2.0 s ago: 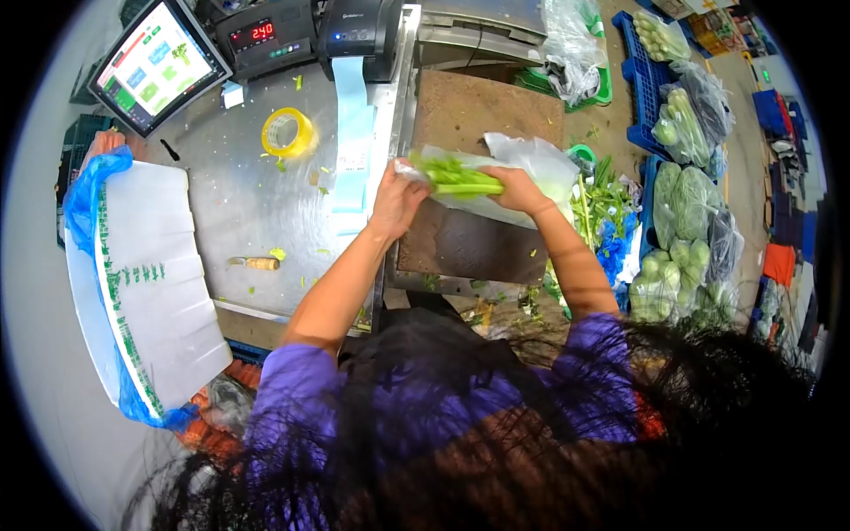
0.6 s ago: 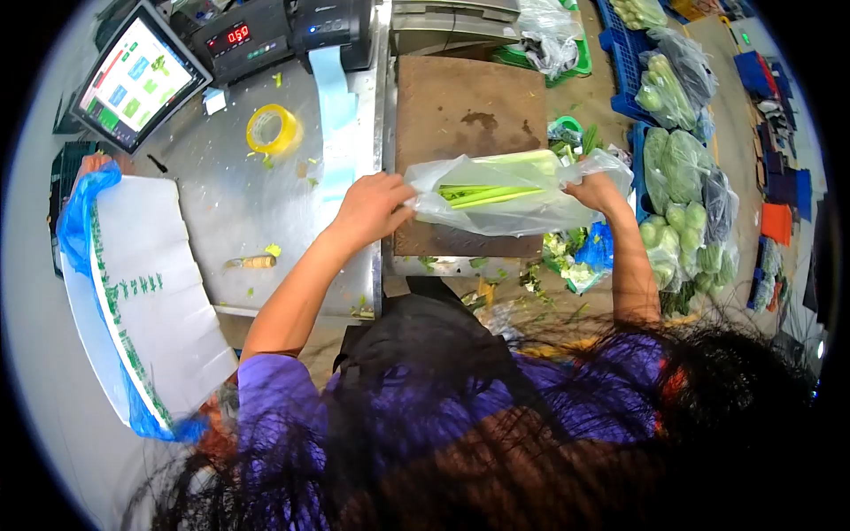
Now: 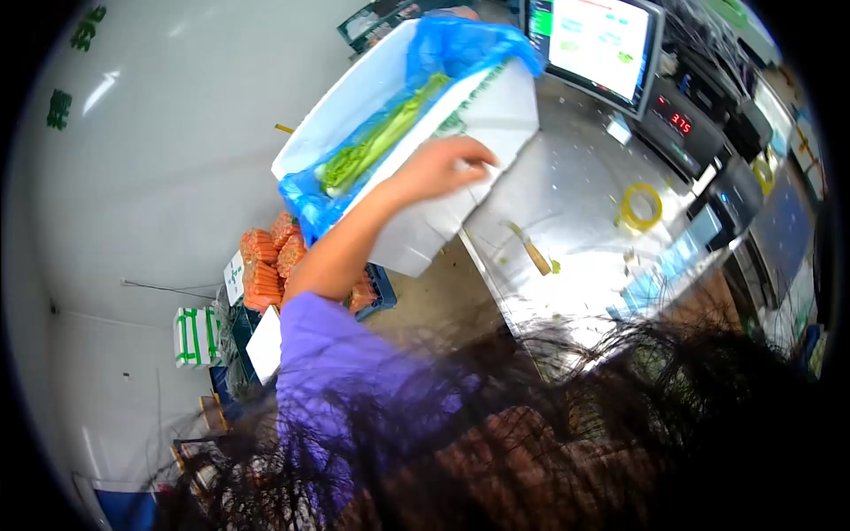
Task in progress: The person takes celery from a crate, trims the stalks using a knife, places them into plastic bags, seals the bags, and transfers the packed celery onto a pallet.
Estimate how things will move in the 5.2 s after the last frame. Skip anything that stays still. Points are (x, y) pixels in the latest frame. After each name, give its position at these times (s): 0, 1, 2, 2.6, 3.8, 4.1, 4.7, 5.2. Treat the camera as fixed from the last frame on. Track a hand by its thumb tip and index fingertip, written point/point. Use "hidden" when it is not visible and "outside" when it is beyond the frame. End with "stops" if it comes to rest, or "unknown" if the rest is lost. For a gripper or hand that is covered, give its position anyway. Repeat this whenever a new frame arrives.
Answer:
celery bunch: hidden (351, 130) (350, 128) (358, 130) (309, 84) (339, 37) (399, 294) (483, 324)
left hand: (484, 175)/(492, 163) (343, 180)/(348, 132) (337, 143)/(344, 122) (352, 155)/(357, 139) (308, 64)/(321, 75) (283, 42)/(308, 72) (509, 388)/(611, 257) (515, 328)/(525, 318)
right hand: (755, 397)/(751, 383) (370, 126)/(368, 123) (373, 124)/(374, 121) (377, 125)/(379, 123) (354, 100)/(344, 57) (343, 59)/(346, 40) (406, 313)/(386, 227) (519, 267)/(522, 263)

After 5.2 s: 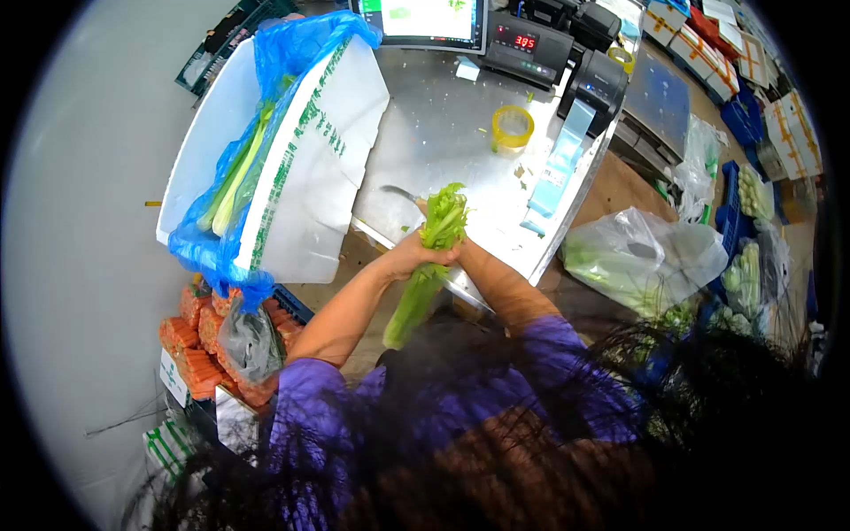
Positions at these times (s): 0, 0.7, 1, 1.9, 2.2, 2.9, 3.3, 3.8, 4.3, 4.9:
translucent plastic bag: (641, 262) (641, 262) (641, 262) (641, 262) (641, 262) (641, 262) (641, 262) (620, 251) (631, 265) (629, 265)
curved knife with wooden handle: (412, 199) (601, 331) (629, 366) (652, 394) (657, 400) (467, 218) (438, 212) stops
celery bunch: (428, 265) (509, 320) (600, 364) (657, 392) (662, 377) (575, 295) (671, 288) (737, 271) (716, 252) (613, 273)
left hand: (457, 253)/(460, 243) (551, 328)/(552, 325) (637, 373)/(638, 357) (678, 401)/(682, 389) (681, 383)/(682, 373) (571, 259)/(571, 240) (656, 200)/(665, 199) (632, 264)/(629, 254) (613, 243)/(620, 243) (587, 245)/(592, 233)
right hand: (425, 217)/(426, 213) (593, 343)/(601, 339) (646, 398)/(655, 393) (680, 402)/(682, 399) (655, 410)/(660, 409) (500, 248)/(494, 229) (633, 316)/(641, 279) (718, 257)/(731, 250) (678, 245)/(691, 238) (643, 287)/(651, 278)

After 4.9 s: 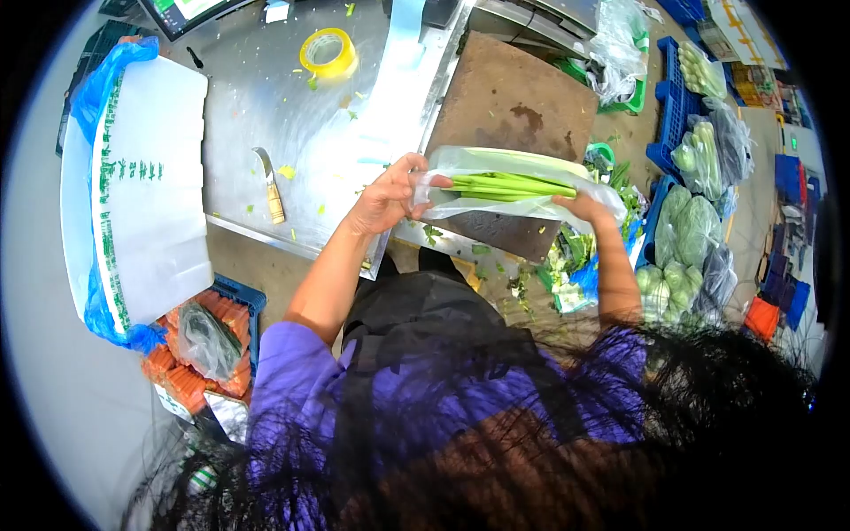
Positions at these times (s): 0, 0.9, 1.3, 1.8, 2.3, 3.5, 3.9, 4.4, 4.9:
celery bunch: (511, 187) (516, 179) (494, 202) hidden hidden hidden hidden hidden hidden
celery bunch: hidden hidden hidden (110, 215) (115, 206) (116, 312) (220, 291) (198, 275) (211, 269)
left hand: (410, 190)/(424, 166) (457, 158)/(464, 143) (267, 235)/(279, 200) (109, 226)/(112, 220) (126, 240)/(105, 203) (155, 326)/(106, 282) (211, 300)/(212, 271) (206, 269)/(203, 240) (223, 252)/(225, 227)
right hand: (554, 200)/(567, 184) (588, 230)/(595, 198) (565, 203)/(566, 174) (74, 230)/(71, 215) (100, 219)/(103, 200) (124, 331)/(103, 307) (235, 292)/(211, 264) (233, 252)/(231, 220) (287, 196)/(298, 180)

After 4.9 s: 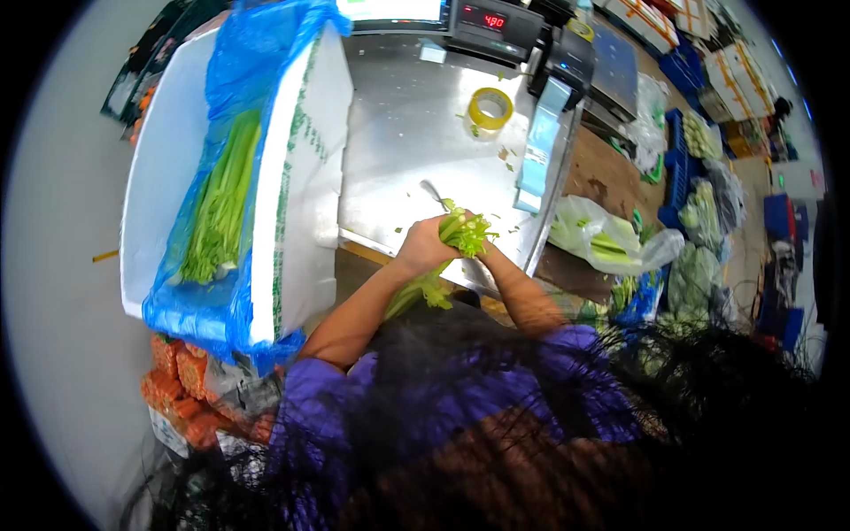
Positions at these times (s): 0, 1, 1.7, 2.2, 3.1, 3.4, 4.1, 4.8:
curved knife with wooden handle: (438, 198) (644, 313) (612, 315) (386, 213) stops
celery bunch: (436, 263) (649, 331) (656, 335) (608, 277) (587, 231) (618, 226) hidden hidden
left hand: (469, 246)/(467, 225) (664, 333)/(663, 322) (658, 336)/(664, 324) (641, 272)/(642, 256) (602, 224)/(604, 211) (611, 214)/(611, 200) (226, 146)/(226, 152) (264, 115)/(249, 107)
right hand: (452, 220)/(462, 208) (663, 343)/(666, 342) (639, 325)/(640, 319) (587, 317)/(564, 279) (606, 245)/(607, 223) (643, 248)/(649, 230) (614, 233)/(607, 198) (238, 131)/(234, 129)

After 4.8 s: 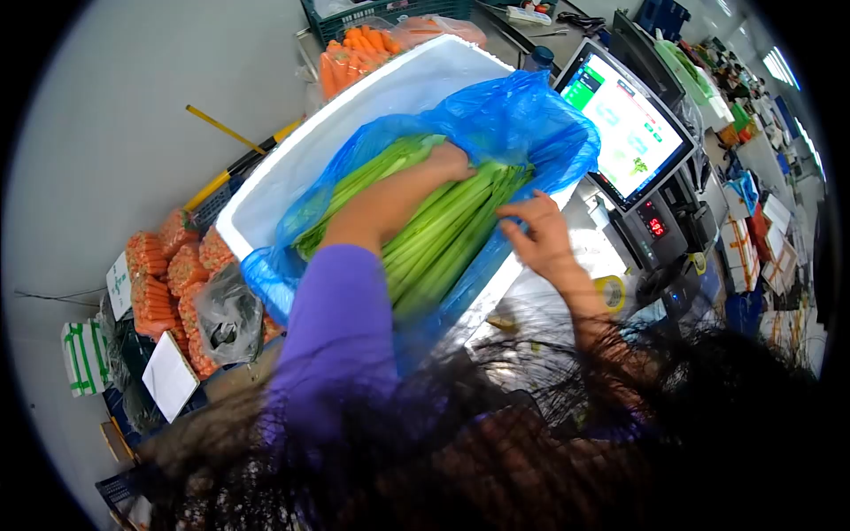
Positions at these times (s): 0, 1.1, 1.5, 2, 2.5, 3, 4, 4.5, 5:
curved knife with wooden handle: (499, 323) (499, 323) (499, 323) (499, 323) (499, 323) (499, 323) (575, 471) (597, 502) (561, 521)
celery bunch: (432, 206) (548, 174) (743, 493) (637, 399) (569, 441) (484, 400) (566, 463) (594, 504) (609, 516)
left hand: (475, 174)/(463, 151) (562, 173)/(585, 120) unknown
right hand: (511, 224)/(506, 216) (521, 232)/(519, 236) (684, 331)/(624, 305) (616, 426)/(613, 394) (531, 461)/(521, 434) (517, 342)/(521, 329) (579, 485)/(585, 483) (598, 515)/(599, 515) (563, 528)/(559, 529)

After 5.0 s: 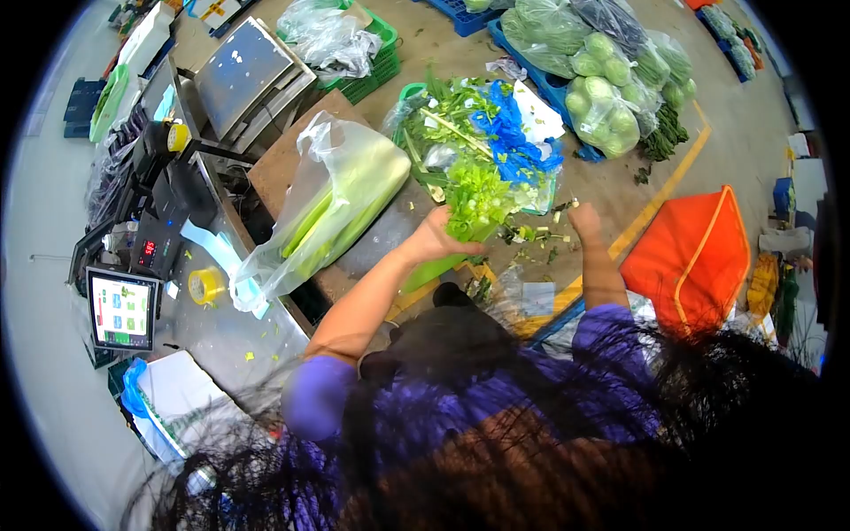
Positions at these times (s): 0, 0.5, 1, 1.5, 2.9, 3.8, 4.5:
curved knife with wooden handle: (563, 207) (430, 252) (476, 178) (430, 221) (236, 374) stops
celery bunch: (458, 228) (371, 280) (379, 292) (326, 319) (205, 311) (304, 244) (258, 259)
left hand: (482, 249)/(484, 217) (389, 292)/(386, 248) (394, 314)/(409, 266) (340, 343)/(344, 288) (197, 357)/(189, 336) (234, 294)/(229, 272) (200, 316)/(205, 285)
right hand: (571, 209)/(577, 212) (432, 252)/(427, 245) (477, 187)/(476, 180) (414, 241)/(417, 222) (206, 334)/(203, 289) (333, 239)/(299, 229) (340, 150)/(355, 140)

